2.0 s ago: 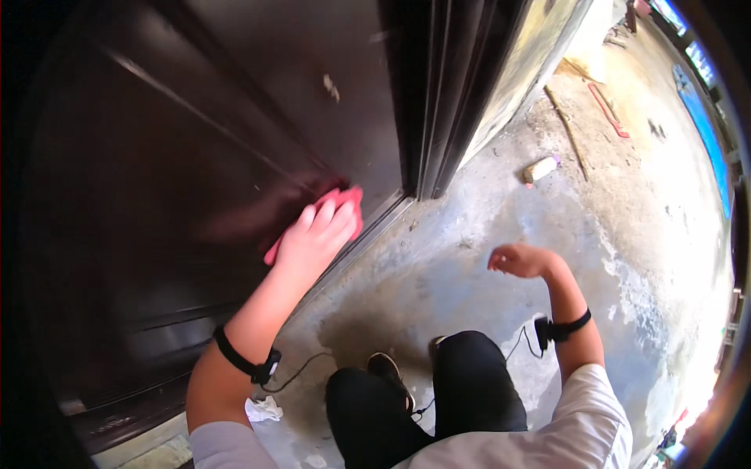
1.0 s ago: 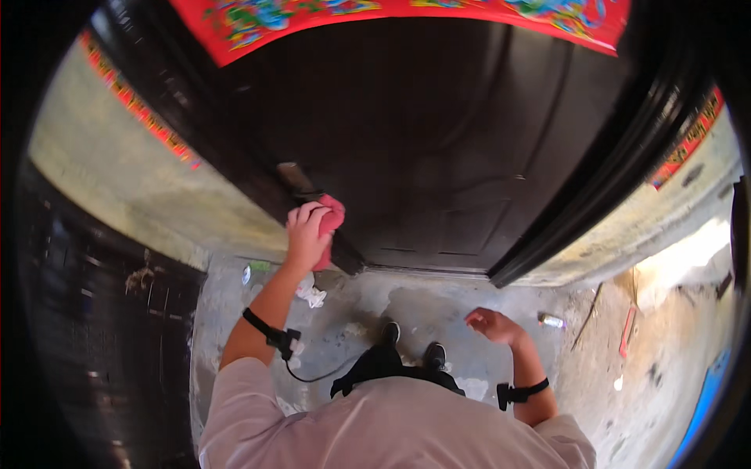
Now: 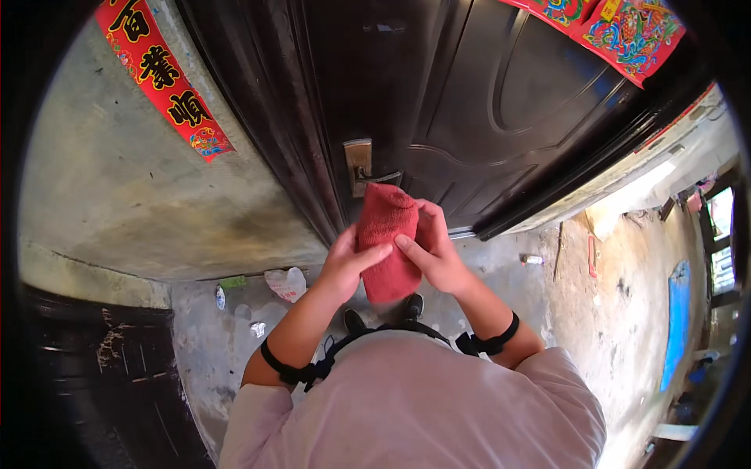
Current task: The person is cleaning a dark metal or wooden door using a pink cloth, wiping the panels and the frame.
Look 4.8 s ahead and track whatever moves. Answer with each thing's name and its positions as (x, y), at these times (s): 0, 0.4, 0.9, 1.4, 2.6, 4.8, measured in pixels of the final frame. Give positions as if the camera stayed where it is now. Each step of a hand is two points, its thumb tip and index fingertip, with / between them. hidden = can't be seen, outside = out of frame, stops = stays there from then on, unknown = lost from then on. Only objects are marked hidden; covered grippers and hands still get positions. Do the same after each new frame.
pink cloth: (387, 238) (390, 193) outside (341, 127) (365, 114) (426, 176)
left hand: (386, 248)/(385, 219) (384, 199)/(393, 177) (280, 118)/(266, 80) (274, 114)/(266, 76) (263, 108)/(255, 64) (262, 96)/(256, 55)
right hand: (399, 242)/(408, 205) (375, 221)/(399, 147) outside (349, 148)/(342, 126) (377, 144)/(362, 130) (410, 196)/(391, 192)

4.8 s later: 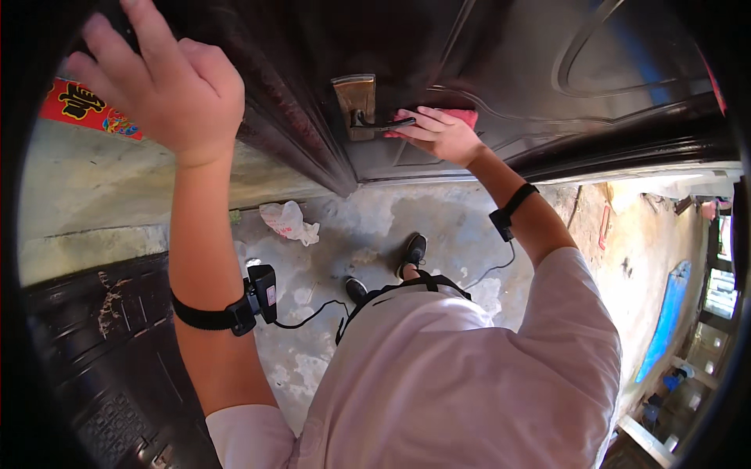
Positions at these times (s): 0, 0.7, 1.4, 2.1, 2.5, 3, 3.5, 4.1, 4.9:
pink cloth: (448, 118) (404, 157) (346, 161) (343, 174) (330, 160) (336, 159) (331, 156) (325, 159) (363, 183)
left hand: (193, 30)/outside (178, 38)/outside (173, 24)/(159, 10) unknown
right hand: (426, 140)/(402, 132) (411, 173)/(396, 160) (363, 143)/(364, 144) (338, 147)/(347, 146) (330, 130)/(339, 115) (330, 141)/(342, 116) (330, 129)/(338, 101) (326, 123)/(332, 105) (345, 158)/(349, 152)

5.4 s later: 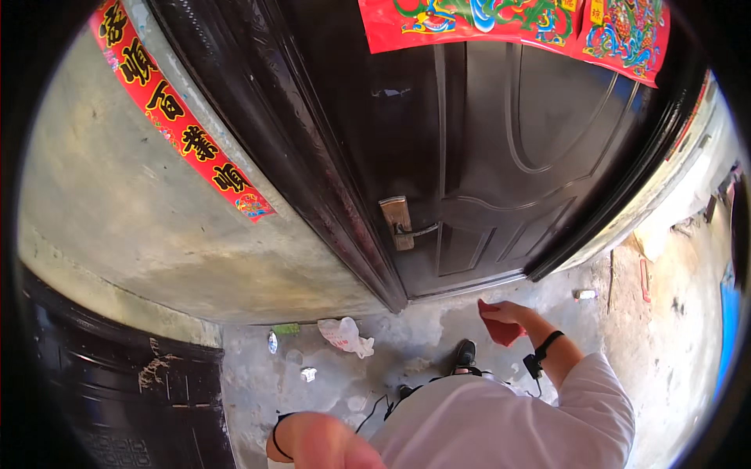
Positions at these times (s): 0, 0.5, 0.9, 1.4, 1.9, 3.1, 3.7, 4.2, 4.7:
pink cloth: (501, 327) (495, 329) (493, 327) (498, 329) (502, 326) (516, 303) (501, 315) (473, 293) outside
left hand: outside outside outside outside outside (463, 331)/(483, 298) (389, 381)/(405, 367) (306, 420)/(308, 423) (266, 258)/(259, 231)
right hand: (480, 315)/(484, 315) (478, 316)/(482, 314) (477, 316)/(480, 311) (482, 318)/(486, 313) (485, 315)/(490, 312) (500, 294)/(502, 291) (485, 300)/(490, 297) (462, 272)/(457, 265) outside

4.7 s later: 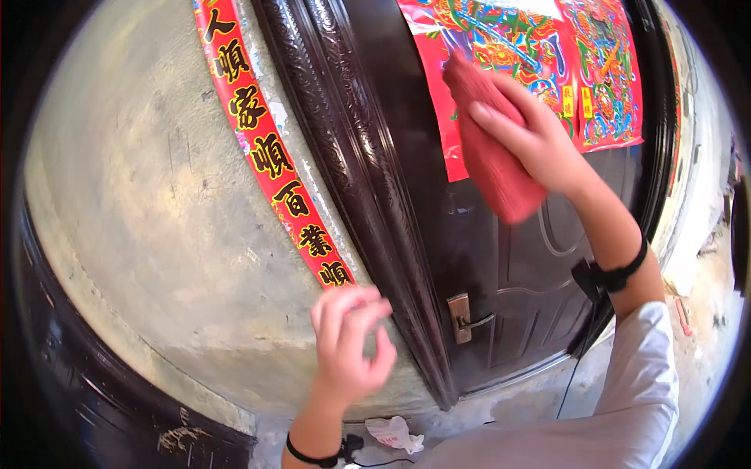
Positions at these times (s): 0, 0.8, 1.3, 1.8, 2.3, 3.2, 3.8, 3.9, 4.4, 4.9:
pink cloth: (495, 147) (344, 94) (349, 70) (341, 52) (341, 60) (357, 147) (413, 248) (393, 206) (427, 292) (415, 266)
left hand: (379, 336)/(383, 312) (374, 209)/(338, 169) (375, 215)/(339, 172) (380, 214)/(345, 170) (379, 214)/(342, 172) (360, 226)/(333, 175) (370, 231)/(341, 175) (363, 234)/(338, 175) (376, 225)/(347, 170) (363, 226)/(344, 172)
right hand: (478, 112)/(472, 78) (323, 78)/(336, 35) (332, 36)/(352, 17) outside (325, 16)/outside (355, 87)/(370, 63) (407, 241)/(418, 208) (388, 190)/(400, 154) (424, 294)/(431, 267) (412, 270)/(422, 238)

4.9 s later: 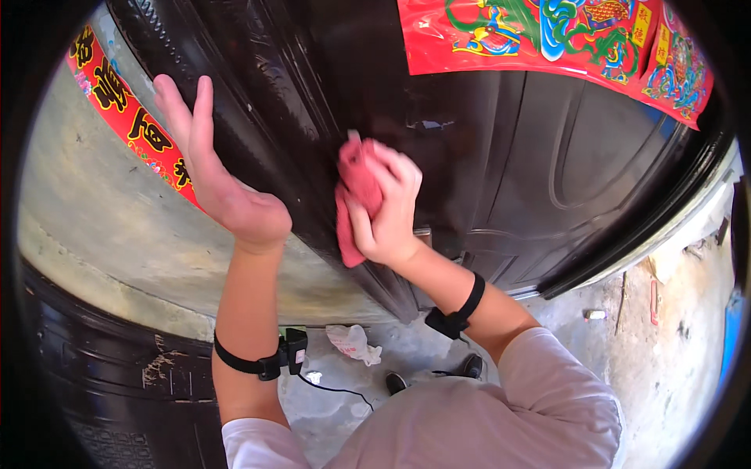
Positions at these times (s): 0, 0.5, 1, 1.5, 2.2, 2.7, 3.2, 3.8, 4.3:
pink cloth: (356, 197) (539, 130) (403, 153) (508, 138) (653, 170) (577, 161) (570, 162) (628, 183) (558, 269)
left hand: (217, 173)/(202, 72) (218, 162)/(212, 77) (242, 146)/(225, 69) (284, 117)/(235, 60) (409, 206)/(416, 179) (431, 190)/(449, 162) (408, 191)/(415, 165) (387, 199)/(389, 171) (553, 279)/(543, 251)
right hand: (353, 199)/(368, 156) (543, 137)/(558, 107) (404, 179)/(396, 148) (508, 149)/(512, 122) (662, 159)/(676, 153) (578, 156)/(604, 142) (571, 172)/(576, 154) (639, 172)/(647, 156) (563, 258)/(555, 221)

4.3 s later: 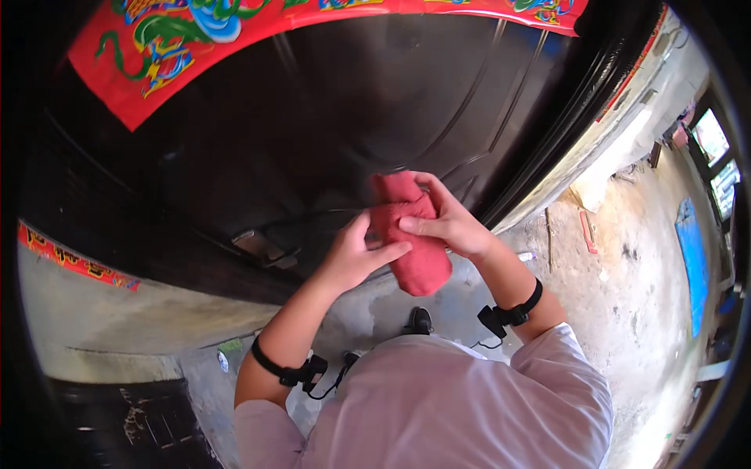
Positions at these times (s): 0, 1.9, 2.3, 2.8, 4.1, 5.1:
pink cloth: (411, 232) (379, 262) (380, 259) (402, 275) (362, 263) (384, 249)
left hand: (405, 245)/(394, 215) (371, 242)/(368, 225) (373, 225)/(378, 230) (367, 252)/(363, 235) (348, 251)/(330, 198) (387, 268)/(377, 244)
right hand: (405, 221)/(399, 180) (422, 250)/(427, 212) (377, 273)/(386, 230) (421, 234)/(420, 233) (401, 256)/(391, 246) (382, 233)/(377, 240)

